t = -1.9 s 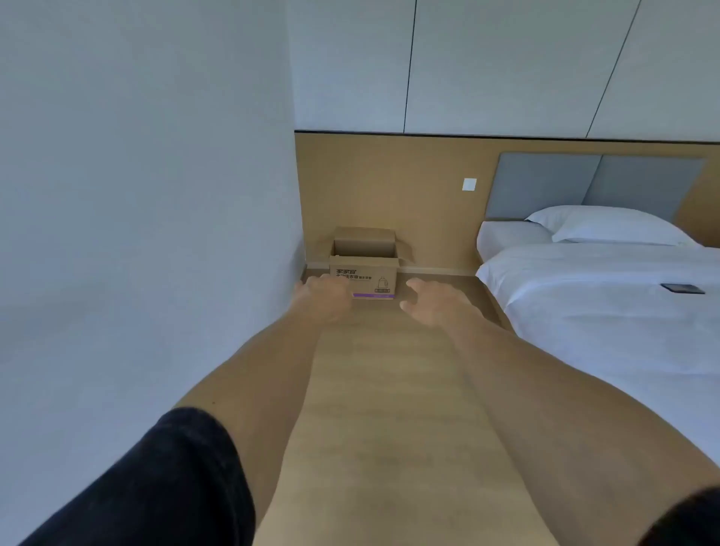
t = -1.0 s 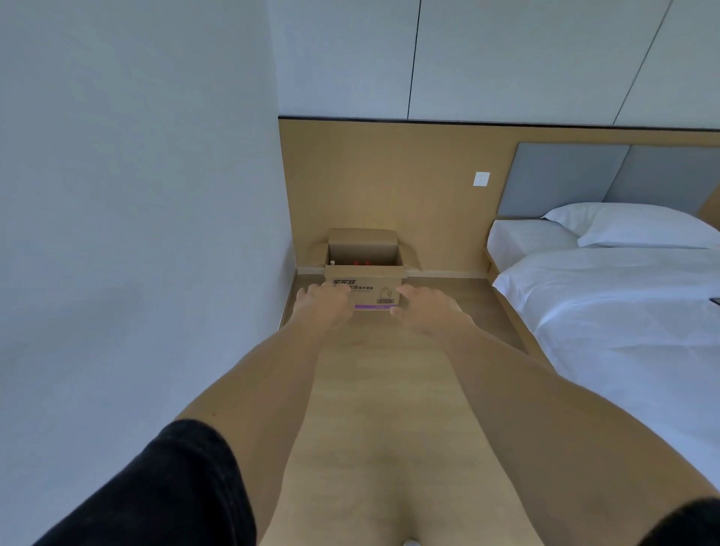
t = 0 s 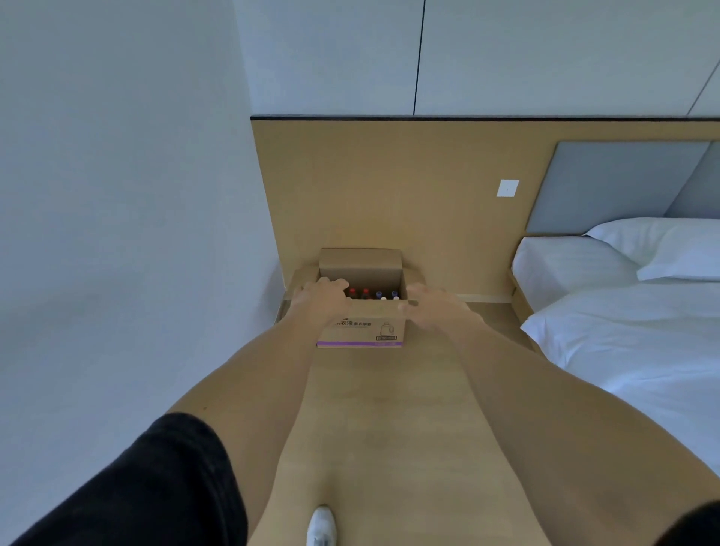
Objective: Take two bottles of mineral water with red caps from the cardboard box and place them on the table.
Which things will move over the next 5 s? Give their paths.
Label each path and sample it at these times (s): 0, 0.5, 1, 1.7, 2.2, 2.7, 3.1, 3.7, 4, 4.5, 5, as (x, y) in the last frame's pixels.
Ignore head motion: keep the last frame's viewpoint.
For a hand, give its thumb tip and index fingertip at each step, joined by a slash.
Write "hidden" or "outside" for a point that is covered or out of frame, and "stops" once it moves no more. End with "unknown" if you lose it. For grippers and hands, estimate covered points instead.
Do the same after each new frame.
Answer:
red-capped water bottle: hidden (356, 304) (356, 304) (356, 304) (356, 304) (356, 304) (356, 304) (357, 305) (357, 309) (356, 296) (353, 253)
red-capped water bottle: hidden (369, 303) (369, 303) (369, 303) (369, 303) (369, 303) (369, 303) (368, 307) (368, 309) (369, 295) (366, 256)
left hand: (340, 299)/(344, 286) (316, 239)/(320, 235) (328, 223)/(332, 218) (349, 214)/(348, 212) (350, 230)/(350, 230) (352, 260)/(350, 260) (356, 289)/(355, 285) (356, 308)/(357, 304) (356, 313)/(356, 306) (357, 298)/(357, 293) (358, 248)/(357, 249)
right hand: (406, 304)/(410, 296) (363, 239)/(368, 234) (363, 221)/(368, 217) (371, 219)/(375, 218) (367, 232)/(371, 233) (368, 263)/(370, 264) (368, 289)/(369, 288) (369, 309)/(370, 304) (368, 310)/(370, 306) (366, 297)/(368, 292) (365, 250)/(364, 249)

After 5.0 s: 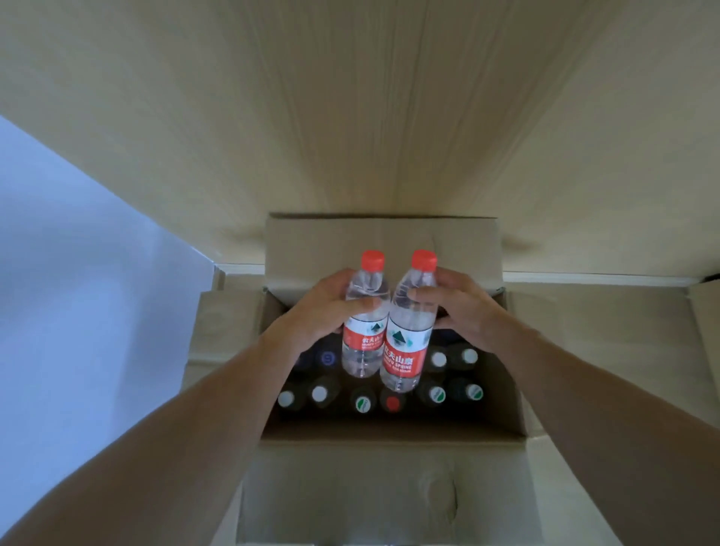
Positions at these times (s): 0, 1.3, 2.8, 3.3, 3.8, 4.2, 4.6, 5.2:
red-capped water bottle: (366, 319) (585, 6) hidden hidden hidden hidden hidden hidden
red-capped water bottle: (411, 325) outside hidden hidden hidden hidden hidden hidden
left hand: (383, 304)/(377, 284) outside unknown
right hand: (408, 298)/(404, 288) outside unknown

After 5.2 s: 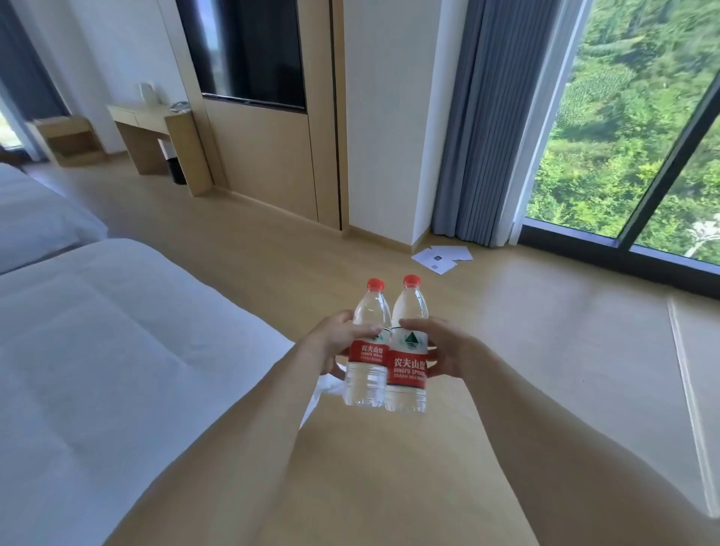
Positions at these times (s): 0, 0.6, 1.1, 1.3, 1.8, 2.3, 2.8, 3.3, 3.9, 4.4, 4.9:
red-capped water bottle: (369, 346) (409, 257) (393, 207) (374, 193) (329, 172) (301, 161) (251, 153) (222, 144) (188, 125) (148, 119) (133, 114)
red-capped water bottle: (408, 347) (435, 257) (414, 204) (393, 190) (344, 171) (313, 160) (264, 152) (234, 143) (198, 125) (159, 118) (145, 113)
left hand: (382, 330)/(374, 323) (418, 244)/(409, 244) (399, 197)/(393, 199) (379, 182)/(371, 185) (334, 161)/(324, 166) (303, 151)/(294, 155) (252, 146)/(246, 149) (222, 136)/(217, 140) (188, 117)/(181, 121) (149, 111)/(142, 116) (134, 107)/(130, 112)
right hand: (397, 328)/(403, 331) (426, 241)/(430, 248) (405, 191)/(409, 200) (385, 178)/(389, 186) (336, 161)/(338, 169) (305, 152)/(305, 159) (256, 144)/(258, 151) (226, 136)/(229, 142) (190, 118)/(193, 124) (151, 110)/(155, 116) (136, 106)/(141, 112)

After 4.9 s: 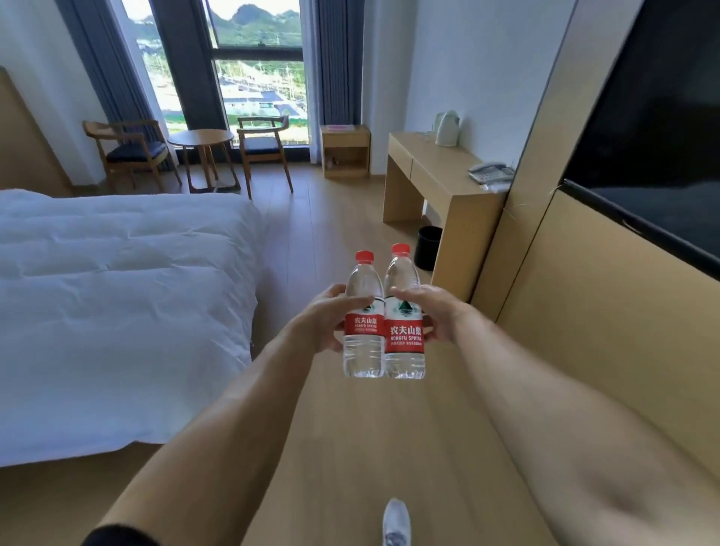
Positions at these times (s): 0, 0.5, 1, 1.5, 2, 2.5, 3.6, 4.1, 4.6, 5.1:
red-capped water bottle: (363, 317) (363, 232) (351, 201) (350, 169) (344, 157) (358, 140) (424, 130) (446, 133) (461, 134) (466, 133)
red-capped water bottle: (403, 315) (389, 233) (373, 203) (368, 173) (359, 161) (370, 142) (431, 129) (453, 133) (467, 134) (471, 132)
left hand: (376, 304)/(362, 296) (375, 215)/(360, 217) (358, 187)/(349, 190) (354, 159)/(350, 161) (348, 148)/(344, 150) (361, 132)/(358, 134) (426, 127)/(431, 126) (446, 132)/(451, 129) (459, 134)/(465, 130) (464, 133)/(470, 128)
right hand: (388, 293)/(397, 298) (380, 214)/(385, 221) (365, 188)/(369, 195) (360, 160)/(366, 169) (353, 149)/(356, 157) (366, 131)/(369, 138) (431, 125)/(440, 127) (450, 130)/(461, 132) (463, 135)/(472, 133) (468, 133)/(476, 132)

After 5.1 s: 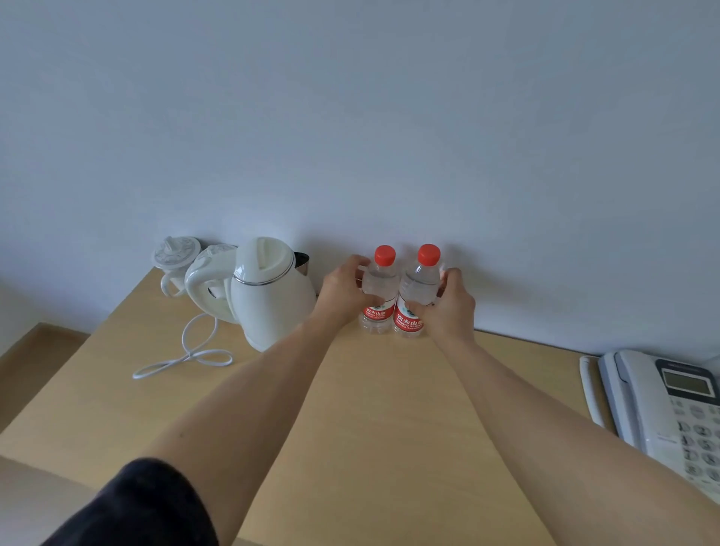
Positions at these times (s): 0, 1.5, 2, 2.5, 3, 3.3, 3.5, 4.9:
left hand: (380, 300)/(368, 266) (380, 285)/(364, 264) (385, 274)/(361, 254) (384, 275)/(362, 256) (375, 291)/(372, 240) (374, 293)/(375, 247) (382, 286)/(377, 249) unknown
right hand: (406, 300)/(437, 287) (404, 282)/(425, 270) (407, 279)/(426, 268) (406, 278)/(426, 268) (427, 297)/(432, 243) (426, 311)/(437, 248) (427, 325)/(448, 262) unknown

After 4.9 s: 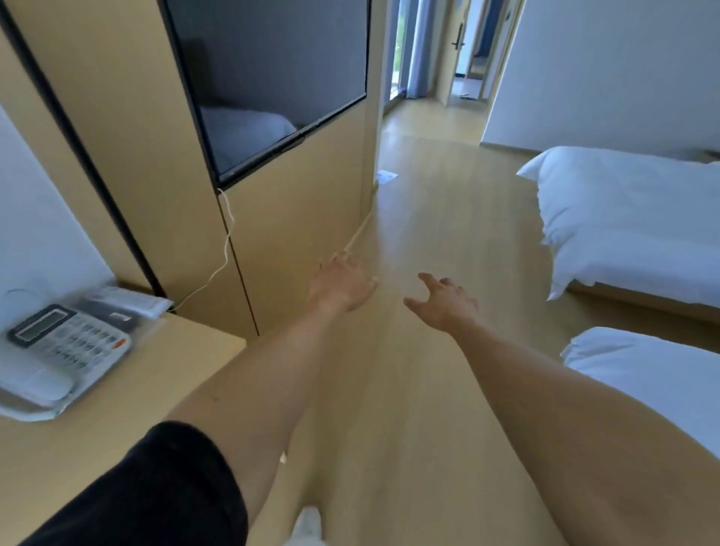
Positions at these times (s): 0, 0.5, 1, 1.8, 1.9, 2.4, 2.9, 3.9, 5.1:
left hand: (378, 279)/(364, 258) (430, 223)/(427, 209) (454, 196)/(450, 189) (469, 142)/(463, 139) (471, 138)/(466, 135) (483, 116)/(480, 114) (484, 106)/(480, 103) (491, 91)/(489, 92) (523, 83)/(521, 84)
right hand: (403, 297)/(421, 274) (465, 235)/(482, 229) (479, 205)/(491, 204) (493, 148)/(500, 147) (496, 142)/(502, 141) (497, 123)/(504, 124) (497, 109)/(502, 110) (500, 92)/(505, 93) (527, 86)/(532, 88)

